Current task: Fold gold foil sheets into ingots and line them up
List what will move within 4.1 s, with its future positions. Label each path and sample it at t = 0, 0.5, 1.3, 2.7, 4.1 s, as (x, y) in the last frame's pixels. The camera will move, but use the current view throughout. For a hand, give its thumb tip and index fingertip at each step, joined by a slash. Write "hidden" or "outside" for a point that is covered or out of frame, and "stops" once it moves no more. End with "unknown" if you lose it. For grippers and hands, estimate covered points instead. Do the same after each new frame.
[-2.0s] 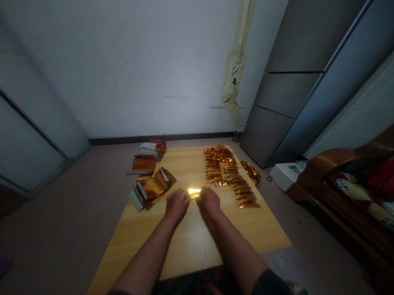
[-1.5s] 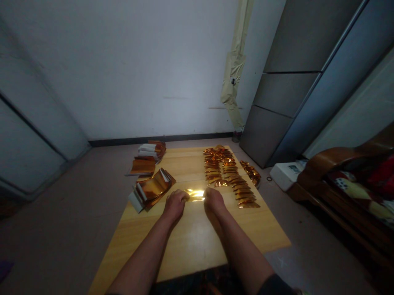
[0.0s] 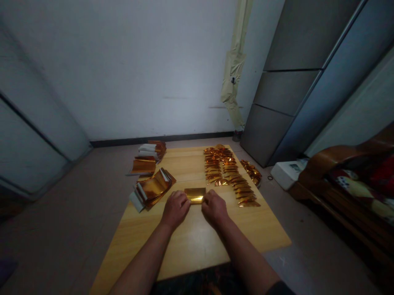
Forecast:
gold foil sheet with white backing: (195, 196) (195, 197) (195, 198) (195, 202) (192, 206)
left hand: (189, 200)/(189, 203) (187, 202)/(188, 194) (186, 202)/(189, 196) (190, 205)/(190, 208) (188, 204)/(190, 202)
right hand: (205, 202)/(203, 203) (206, 202)/(206, 187) (208, 203)/(200, 196) (201, 203)/(202, 203) (196, 205)/(195, 200)

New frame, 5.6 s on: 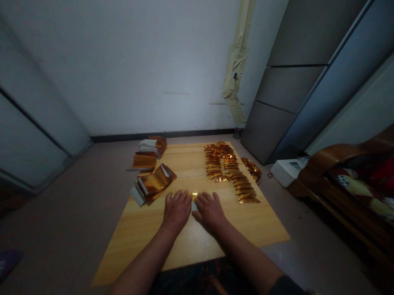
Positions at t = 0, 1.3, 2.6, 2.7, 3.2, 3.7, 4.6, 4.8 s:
left hand: (189, 202)/(194, 196) (188, 203)/(193, 197) (191, 206)/(194, 197) (192, 206)/(194, 197) (192, 207)/(195, 201) (192, 205)/(196, 200) (190, 212)/(194, 207) (190, 211)/(196, 204)
right hand: (194, 212)/(193, 200) (201, 206)/(199, 199) (203, 206)/(200, 200) (202, 207)/(200, 201) (201, 205)/(200, 202) (201, 206)/(198, 204) (200, 197)/(201, 200) (200, 197)/(200, 200)

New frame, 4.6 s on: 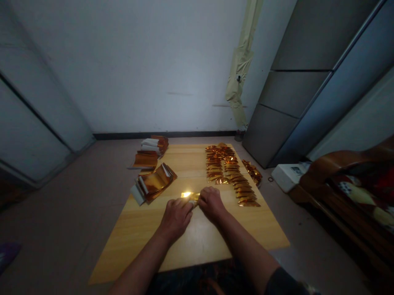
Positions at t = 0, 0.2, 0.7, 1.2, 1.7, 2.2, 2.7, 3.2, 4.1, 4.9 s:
left hand: (189, 213)/(194, 208) (190, 212)/(196, 205) (190, 212)/(197, 207) (190, 212)/(197, 206) (190, 211)/(194, 210) (189, 203)/(190, 203) (188, 208)/(192, 205) (188, 212)/(191, 208) (189, 210)/(192, 209) (182, 215)/(192, 207)
right hand: (199, 198)/(200, 201) (199, 199)/(200, 201) (199, 199)/(200, 201) (204, 199)/(200, 200) (203, 199)/(199, 200) (198, 212)/(195, 210) (196, 212)/(194, 210) (199, 208)/(197, 207) (200, 206)/(196, 203) (193, 202)/(195, 205)

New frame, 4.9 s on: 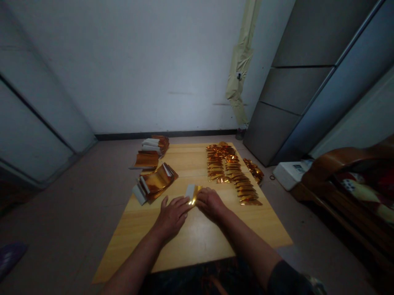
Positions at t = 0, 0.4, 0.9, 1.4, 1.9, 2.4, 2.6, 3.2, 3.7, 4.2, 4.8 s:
left hand: (184, 214)/(194, 206) (184, 215)/(193, 205) (183, 216)/(193, 205) (184, 216)/(193, 208) (185, 217)/(193, 208) (186, 216)/(193, 209) (189, 211)/(192, 207) (189, 200)/(189, 204) (191, 204)/(191, 202) (191, 206)/(192, 202) (189, 208)/(193, 204)
right hand: (195, 201)/(197, 204) (194, 199)/(195, 200) (193, 200)/(194, 199) (193, 199)/(194, 198) (199, 197)/(198, 200) (202, 199)/(198, 198) (200, 199)/(197, 200) (200, 209)/(198, 211) (201, 209)/(199, 206) (199, 209)/(199, 207) (201, 205)/(200, 206)

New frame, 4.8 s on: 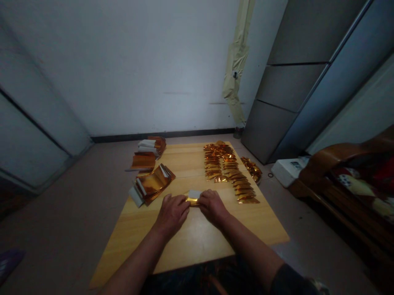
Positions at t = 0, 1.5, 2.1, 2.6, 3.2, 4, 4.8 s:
right hand: (199, 205)/(198, 206) (199, 199)/(199, 200) (200, 199)/(198, 198) (203, 196)/(197, 195) (197, 196)/(193, 196) (197, 197)/(194, 196) (201, 207)/(197, 210)

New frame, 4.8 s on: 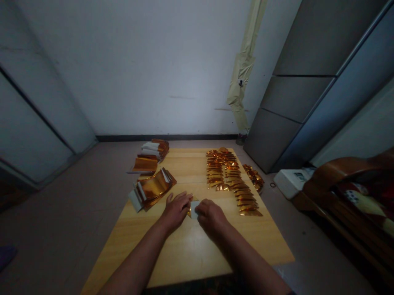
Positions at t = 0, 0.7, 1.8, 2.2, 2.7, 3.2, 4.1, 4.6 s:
left hand: (186, 208)/(191, 207) (188, 214)/(192, 209) (190, 211)/(194, 203) (191, 212)/(194, 202) (189, 211)/(194, 201) (188, 213)/(193, 204) (189, 211)/(193, 197) (189, 211)/(194, 199)
right hand: (201, 216)/(196, 218) (197, 213)/(192, 216) (193, 207)/(192, 208) (194, 208)/(193, 209) (197, 210)/(196, 206) (202, 208)/(199, 205) (201, 207)/(197, 203) (193, 214)/(190, 215)

